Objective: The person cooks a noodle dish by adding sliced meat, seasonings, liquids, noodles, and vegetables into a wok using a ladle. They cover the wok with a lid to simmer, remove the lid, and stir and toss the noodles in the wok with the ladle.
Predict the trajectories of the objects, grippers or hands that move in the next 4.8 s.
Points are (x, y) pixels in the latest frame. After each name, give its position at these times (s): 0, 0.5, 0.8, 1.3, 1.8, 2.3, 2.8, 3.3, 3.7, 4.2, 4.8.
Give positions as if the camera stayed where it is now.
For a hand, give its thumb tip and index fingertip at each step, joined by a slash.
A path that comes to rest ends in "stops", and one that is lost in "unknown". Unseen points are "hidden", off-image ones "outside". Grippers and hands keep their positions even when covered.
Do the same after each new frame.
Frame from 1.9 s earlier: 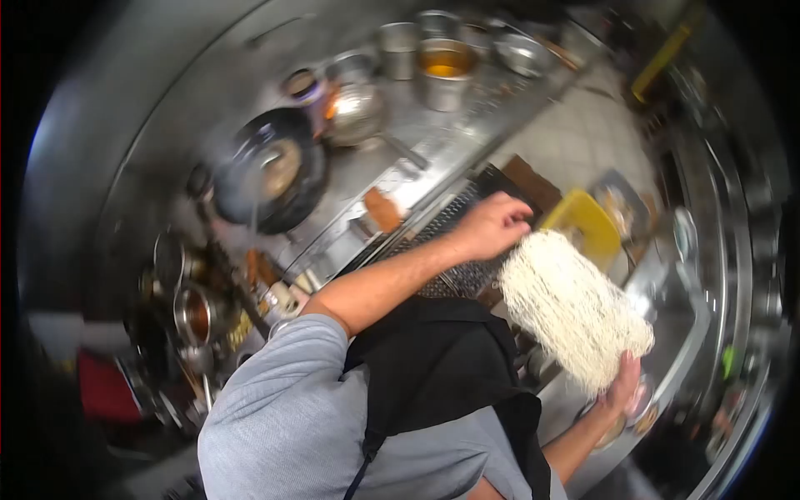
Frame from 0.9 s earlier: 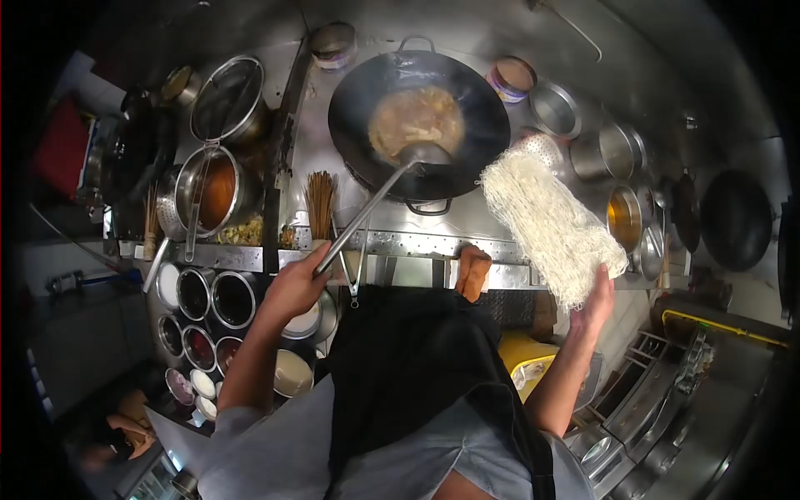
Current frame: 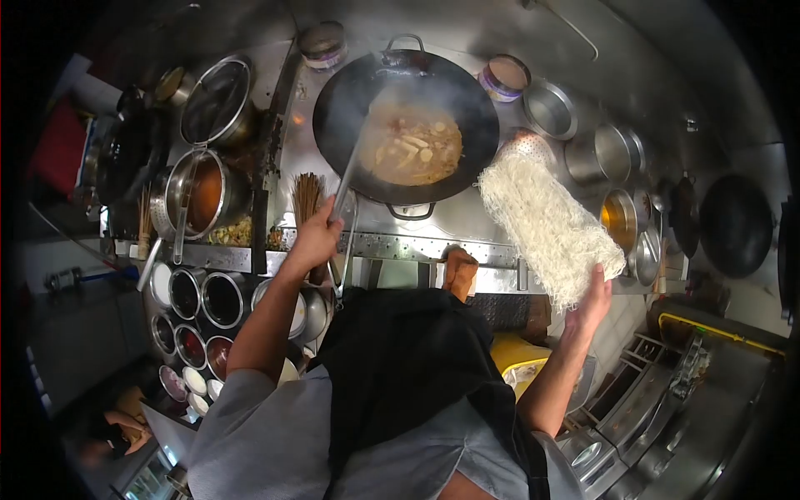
block of dried white noodles: (549, 225) (544, 187) (467, 134) (432, 148) (428, 132) (406, 116) (402, 115) (397, 118) (410, 128) stops
long metal ladle with wooden handle: (350, 169) (370, 195) (332, 175) (360, 181) (344, 160) (328, 160) (322, 156) (312, 151) (333, 187) (367, 197) (405, 205)
left hand: (342, 223)/(333, 202) (345, 223)/(368, 218) (321, 224)/(338, 214) (366, 252)/(357, 226) (348, 231)/(335, 202) (340, 230)/(327, 205) (334, 231)/(322, 207) (313, 232)/(302, 200) (290, 269)/(294, 233) (316, 273)/(318, 236) (348, 230)/(350, 218)
right hand: (599, 265)/(599, 255) (592, 209)/(593, 204) (502, 127)/(504, 130) (442, 131)/(456, 133) (451, 113)/(450, 109) (419, 92)/(418, 86) (416, 91)/(410, 86) (384, 146)/(374, 137) (417, 180)/(413, 173) (485, 346)/(483, 339) (487, 479)/(487, 475)

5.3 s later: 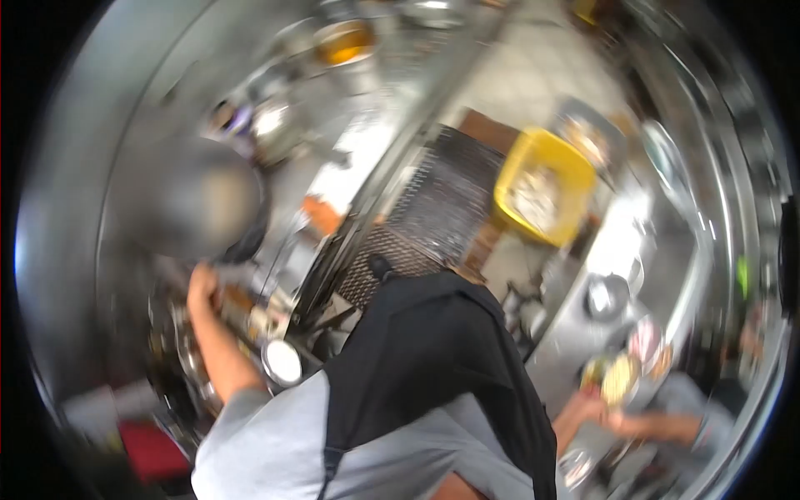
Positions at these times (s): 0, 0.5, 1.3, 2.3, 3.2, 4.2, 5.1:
long metal ladle with wooden handle: (201, 250) (201, 259) (185, 270) (197, 264) (191, 246) (193, 249) (201, 227)
steel noodle bowl: (620, 379) (504, 180) (258, 170) (266, 148) (248, 168) (247, 174) (250, 168)
thick yellow noodles: (618, 379) (496, 181) (257, 173) (266, 152) (248, 171) (247, 178) (250, 171)
left hand: (210, 274)/(212, 276) (216, 284)/(201, 272) (203, 309)/(192, 292) (221, 292)/(207, 286) (208, 273)/(197, 264) (218, 278)/(206, 272) (222, 254)/(213, 248)
right hand: (608, 392)/(608, 384) (539, 223)/(541, 218) (311, 153)/(311, 149) (316, 129)/(320, 124) (298, 146)/(299, 142) stops

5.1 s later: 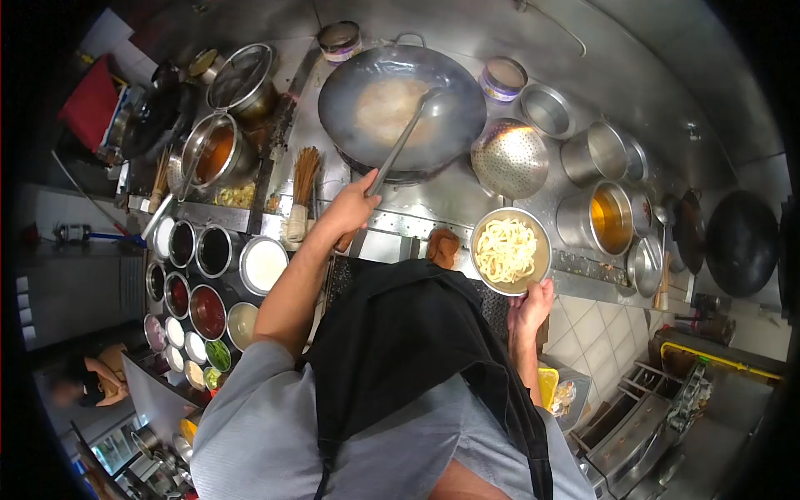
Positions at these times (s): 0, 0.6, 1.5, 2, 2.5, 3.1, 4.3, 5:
long metal ladle with wooden handle: (398, 147) (341, 159) (358, 146) (327, 178) (338, 142) (369, 122) (360, 131) (329, 145)
steel noodle bowl: (510, 251) (508, 255) (507, 253) (507, 250) (502, 242) (496, 243) (496, 223) (439, 105)
thick yellow noodles: (505, 250) (503, 254) (502, 252) (502, 247) (497, 241) (492, 242) (491, 224) (449, 102)
left hand: (378, 201)/(375, 172) (313, 230)/(310, 198) (326, 207)/(328, 175) (276, 251)/(281, 211) (322, 189)/(319, 161) (340, 162)/(346, 134) (334, 183)/(335, 154) (313, 194)/(312, 168)
right hand: (530, 279)/(536, 283) (528, 282)/(534, 287) (524, 279)/(531, 284) (526, 276)/(532, 280) (521, 268)/(527, 272) (515, 268)/(520, 273) (516, 245)/(522, 251) (450, 91)/(454, 90)

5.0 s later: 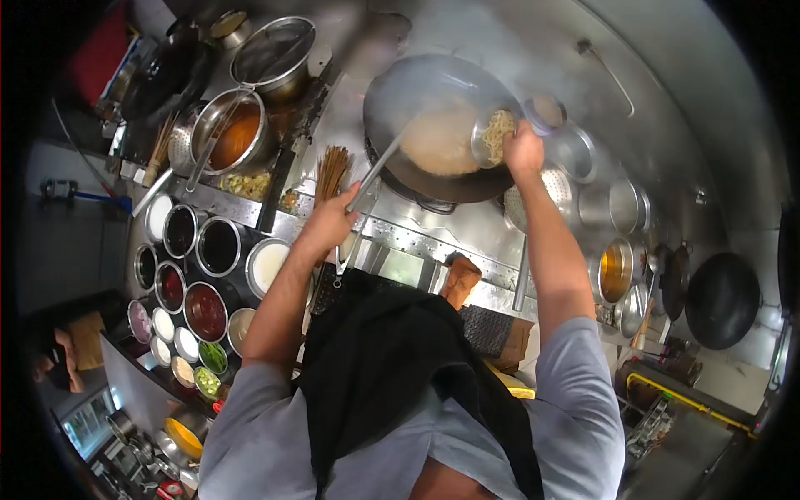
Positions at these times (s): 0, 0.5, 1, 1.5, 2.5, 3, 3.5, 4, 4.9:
long metal ladle with wooden handle: (381, 162) (353, 149) (370, 165) (453, 195) (538, 201) (409, 185) (356, 185) (411, 146) (369, 138)
steel noodle bowl: (492, 139) (459, 96) (555, 165) (463, 493) (453, 491) hidden hidden hidden hidden
thick yellow noodles: (499, 135) (452, 142) (452, 142) (452, 142) (452, 142) (452, 142) (452, 142) hidden hidden
steel vegetable bowl: hidden hidden hidden outside outside outside (551, 341) (532, 157) (488, 91)
chopped cabbage and carrots: hidden hidden hidden outside outside outside (546, 335) (530, 161) (449, 125)
left hand: (356, 215)/(356, 184) (323, 218)/(325, 181) (351, 220)/(351, 192) (437, 230)/(433, 230) (518, 243)/(510, 242) (403, 216)/(404, 180) (338, 223)/(338, 192) (369, 196)/(373, 167) (326, 218)/(327, 180)
right hand: (515, 134)/(517, 133) (476, 106)/(473, 103) (574, 212)/(574, 220) (457, 499)/(455, 499) outside/(323, 493) outside (537, 367)/(539, 360) (547, 185)/(545, 193) (511, 128)/(510, 127)

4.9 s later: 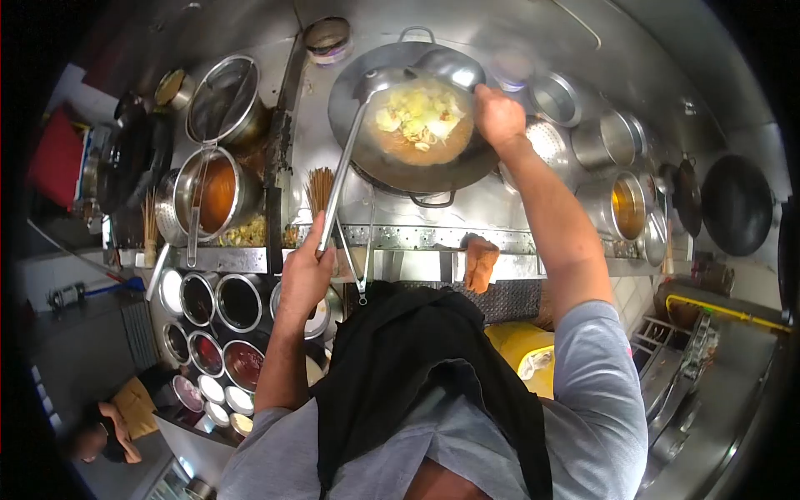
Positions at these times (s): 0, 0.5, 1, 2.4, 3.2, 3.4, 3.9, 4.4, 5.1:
long metal ladle with wooden handle: (345, 160) (452, 143) (626, 217) hidden (617, 227) stops
steel vegetable bowl: (450, 71) (581, 382) (549, 455) hidden hidden hidden hidden hidden hidden
round metal wok lid: hidden hidden hidden hidden (424, 309) (420, 218) (422, 110) stops
left hand: (331, 253)/(318, 216) (414, 215)/(418, 179) (607, 238)/(616, 223) (315, 315)/(316, 314) (433, 354)/(440, 353) (420, 270)/(423, 277) (425, 101)/(421, 103) (430, 108)/(422, 114) (395, 362)/(391, 366)
right hand: (485, 101)/(484, 99) (561, 393)/(561, 394) (545, 435)/(543, 431) (545, 345)/(548, 350) (557, 334)/(556, 335) (555, 336)/(554, 338) (526, 357)/(519, 363) (522, 357)/(515, 365) (536, 296)/(534, 300)

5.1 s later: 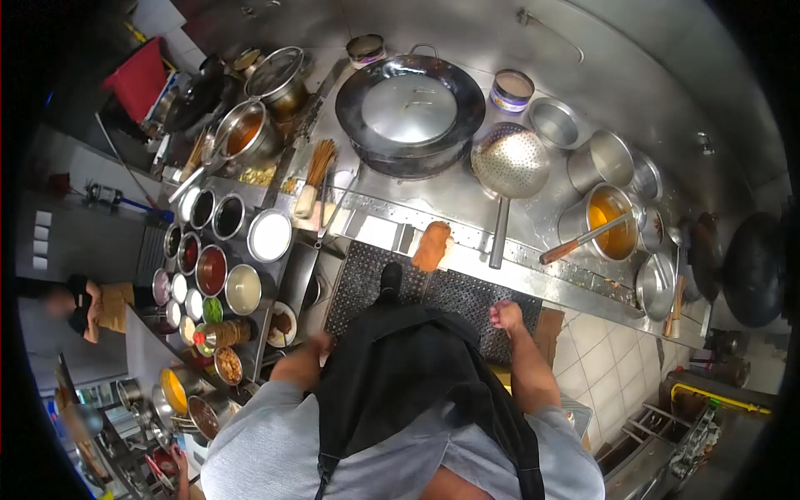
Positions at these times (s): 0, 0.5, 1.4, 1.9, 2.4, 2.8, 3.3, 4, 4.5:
long metal ladle with wooden handle: (590, 235) (590, 235) (597, 217) (550, 145) (556, 146) (532, 157) (502, 168) (589, 231) (591, 230)
perforated metal skimmer: (510, 161) (510, 161) (510, 161) (514, 158) (557, 169) (558, 140) (552, 149) (530, 155) (515, 156)
left hand: (330, 319)/(327, 324) (322, 322)/(325, 333) (547, 244)/(561, 219) (549, 175)/(549, 162) (559, 155)/(558, 156) (515, 198)/(518, 177) (460, 230)/(471, 194) (548, 253)/(570, 236) (333, 308)/(335, 297)
right hand: (495, 305)/(492, 309) (460, 375)/(458, 375) (572, 215)/(572, 218) (510, 238)/(503, 237) (562, 230)/(558, 229) (565, 191)/(563, 192) (544, 214)/(542, 213) (529, 244)/(516, 237) (465, 357)/(464, 369)

